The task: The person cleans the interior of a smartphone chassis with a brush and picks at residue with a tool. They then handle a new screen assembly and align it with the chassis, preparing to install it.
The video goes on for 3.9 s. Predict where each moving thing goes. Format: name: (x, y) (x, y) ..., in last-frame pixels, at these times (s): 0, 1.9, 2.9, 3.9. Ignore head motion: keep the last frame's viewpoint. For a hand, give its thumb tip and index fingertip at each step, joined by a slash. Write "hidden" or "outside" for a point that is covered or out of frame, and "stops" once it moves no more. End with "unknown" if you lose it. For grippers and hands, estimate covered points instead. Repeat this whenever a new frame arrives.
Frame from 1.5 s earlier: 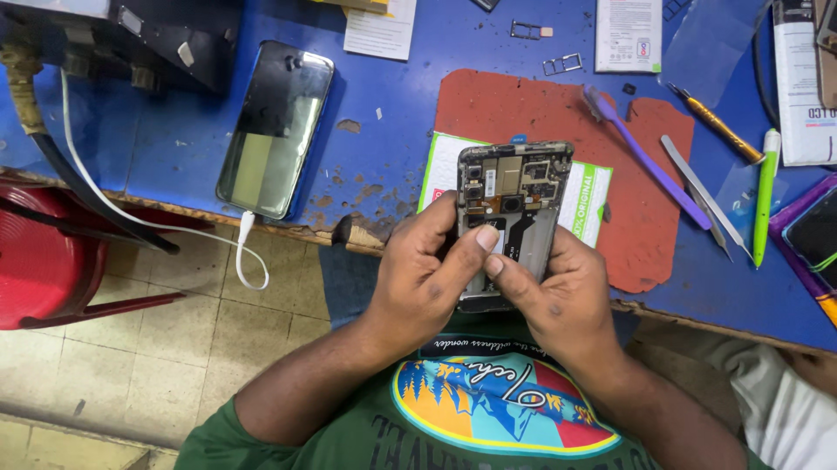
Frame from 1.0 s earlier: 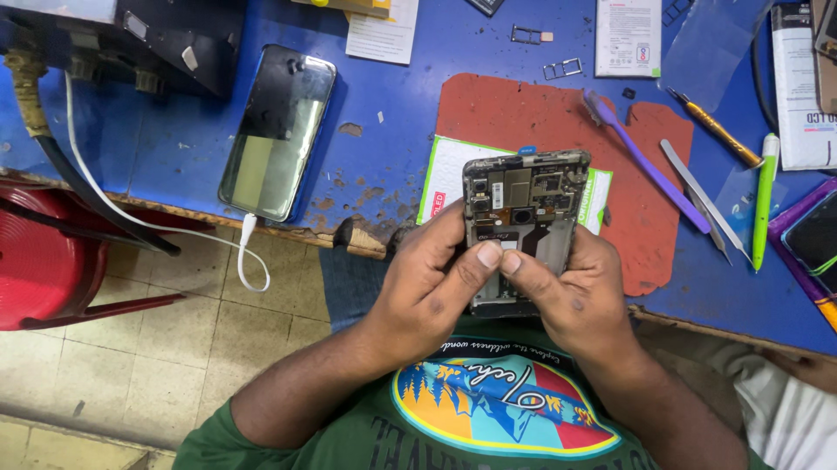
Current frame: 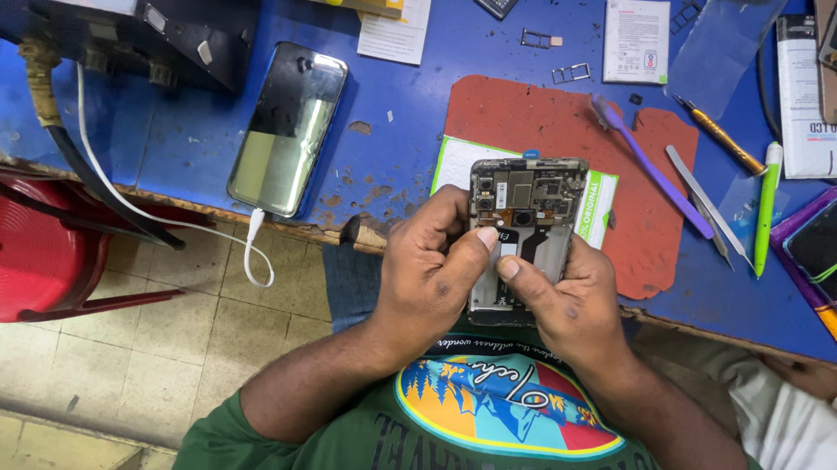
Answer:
opened smartphone with new black screen: (522, 239) (466, 177) (481, 165) (521, 185)
black phone battery with yellow lettering: (497, 7) outside (748, 237) (683, 235)
left hand: (485, 230)/(478, 239) (435, 178)/(431, 135) (450, 179)/(442, 141) (505, 200)/(473, 151)
right hand: (511, 264)/(504, 238) outside (750, 219)/(757, 195) (638, 262)/(669, 180)

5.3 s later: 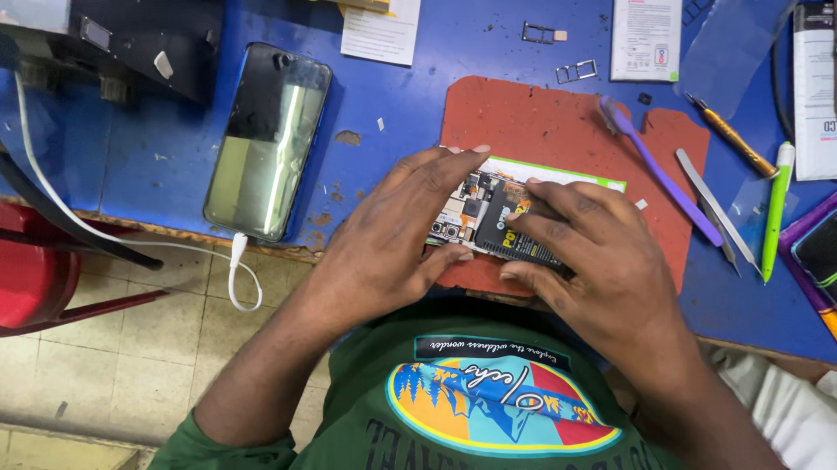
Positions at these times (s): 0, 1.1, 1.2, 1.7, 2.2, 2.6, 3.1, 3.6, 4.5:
opened smartphone with new black screen: (504, 222) (495, 222) (499, 224) (498, 247) (482, 257) (487, 269) (502, 288) stops
black phone battery with yellow lettering: (523, 227) (520, 229) (521, 231) (526, 263) (516, 283) (517, 295) (533, 317) (534, 321) (528, 324)
left hand: (466, 258)/(478, 150) (468, 257)/(479, 154) (460, 262)/(474, 177) (458, 305)/(467, 264) (482, 267)/(492, 223) (493, 284)/(507, 242) (512, 308)/(528, 269) (516, 308)/(525, 264) (516, 312)/(528, 274)
right hand: (506, 277)/(519, 216) (512, 280)/(511, 226) (514, 280)/(511, 225) (496, 295)/(519, 259) (596, 267)/(579, 251) (576, 281)/(581, 277) (549, 267)/(584, 292) (542, 259)/(587, 296) (552, 268)/(546, 265)

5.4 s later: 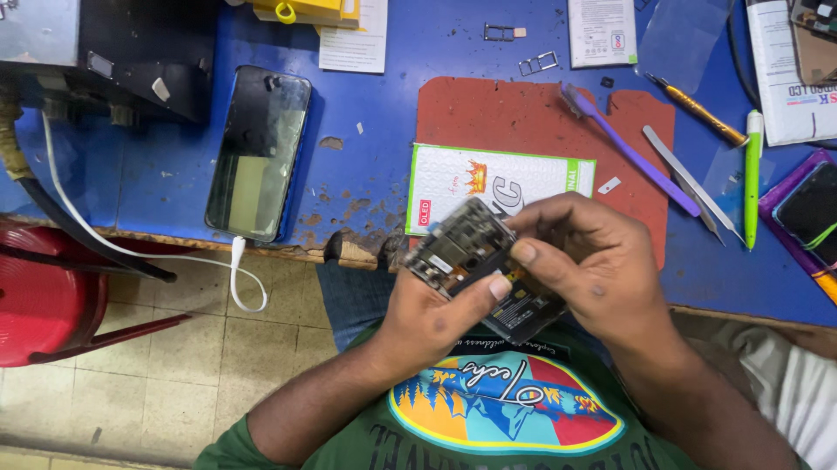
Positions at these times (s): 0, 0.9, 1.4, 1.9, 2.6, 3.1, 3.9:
opened smartphone with new black screen: (487, 272) (526, 272) (526, 275) (521, 278) (505, 270) (475, 244) (445, 226)
black phone battery with yellow lettering: (513, 299) hidden hidden hidden (518, 279) (494, 252) hidden
left hand: (501, 286)/(503, 241) (476, 290)/(471, 257) (467, 286)/(469, 262) (462, 286)/(464, 266) (459, 259)/(450, 256) (427, 219)/(423, 219) (444, 228)/(449, 208)
right hand: (527, 251)/(521, 229) (553, 292)/(557, 253) (546, 281)/(556, 252) (541, 285)/(552, 260) (537, 274)/(536, 240) (498, 271)/(484, 256) (489, 290)/(494, 254)

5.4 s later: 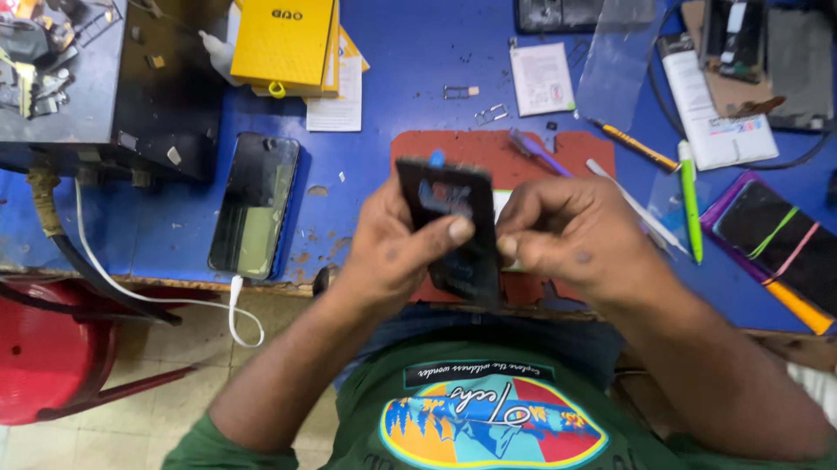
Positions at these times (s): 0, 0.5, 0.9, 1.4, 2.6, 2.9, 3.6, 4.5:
opened smartphone with new black screen: (452, 232) (535, 82) (516, 100) (517, 99) (517, 104) (516, 107) (495, 78) (496, 61)
left hand: (467, 221)/(463, 185) (564, 41)/(570, 3) (537, 75)/(537, 41) (538, 73)/(537, 48) (537, 83)/(536, 57) (538, 85)/(534, 57) (515, 47)/(509, 23) outside
right hand: (513, 248)/(515, 244) (595, 81)/(604, 82) (568, 105)/(578, 104) (569, 111)/(579, 108) (568, 116)/(579, 116) (567, 116)/(578, 116) (551, 107)/(537, 86) (505, 137)/(494, 114)

